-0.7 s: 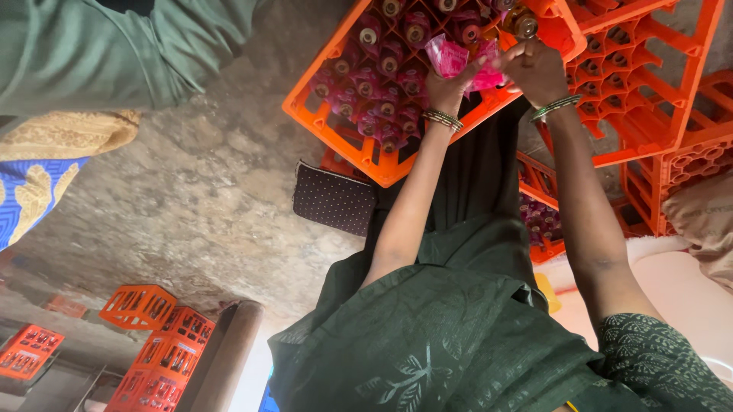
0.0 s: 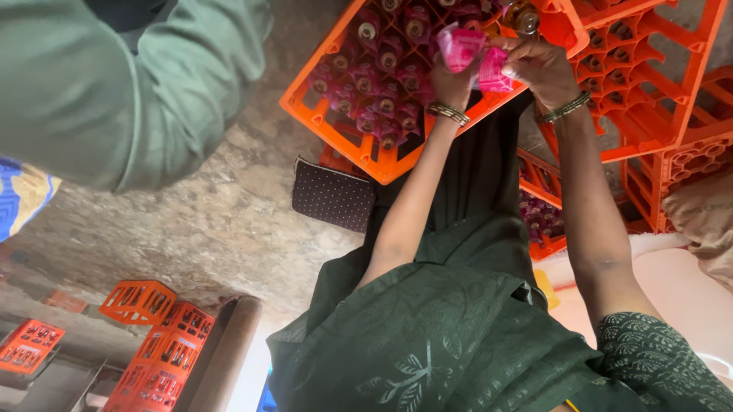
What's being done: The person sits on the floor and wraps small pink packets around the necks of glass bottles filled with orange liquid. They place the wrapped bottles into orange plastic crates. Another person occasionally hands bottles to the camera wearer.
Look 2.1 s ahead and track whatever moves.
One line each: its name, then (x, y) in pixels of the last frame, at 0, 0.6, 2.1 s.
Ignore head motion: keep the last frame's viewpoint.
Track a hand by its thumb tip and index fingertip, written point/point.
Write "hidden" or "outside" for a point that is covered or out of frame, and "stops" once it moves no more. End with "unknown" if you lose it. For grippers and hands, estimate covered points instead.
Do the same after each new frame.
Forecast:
bunch of pink packets: (458, 47) (493, 24) (422, 226)
single pink packet: (494, 70) (530, 16) hidden
left hand: (487, 37)/(467, 26) (530, 11)/(519, 18) (433, 220)/(429, 218)
right hand: (506, 61)/(507, 57) (534, 32)/(536, 35) (538, 120)/(545, 80)

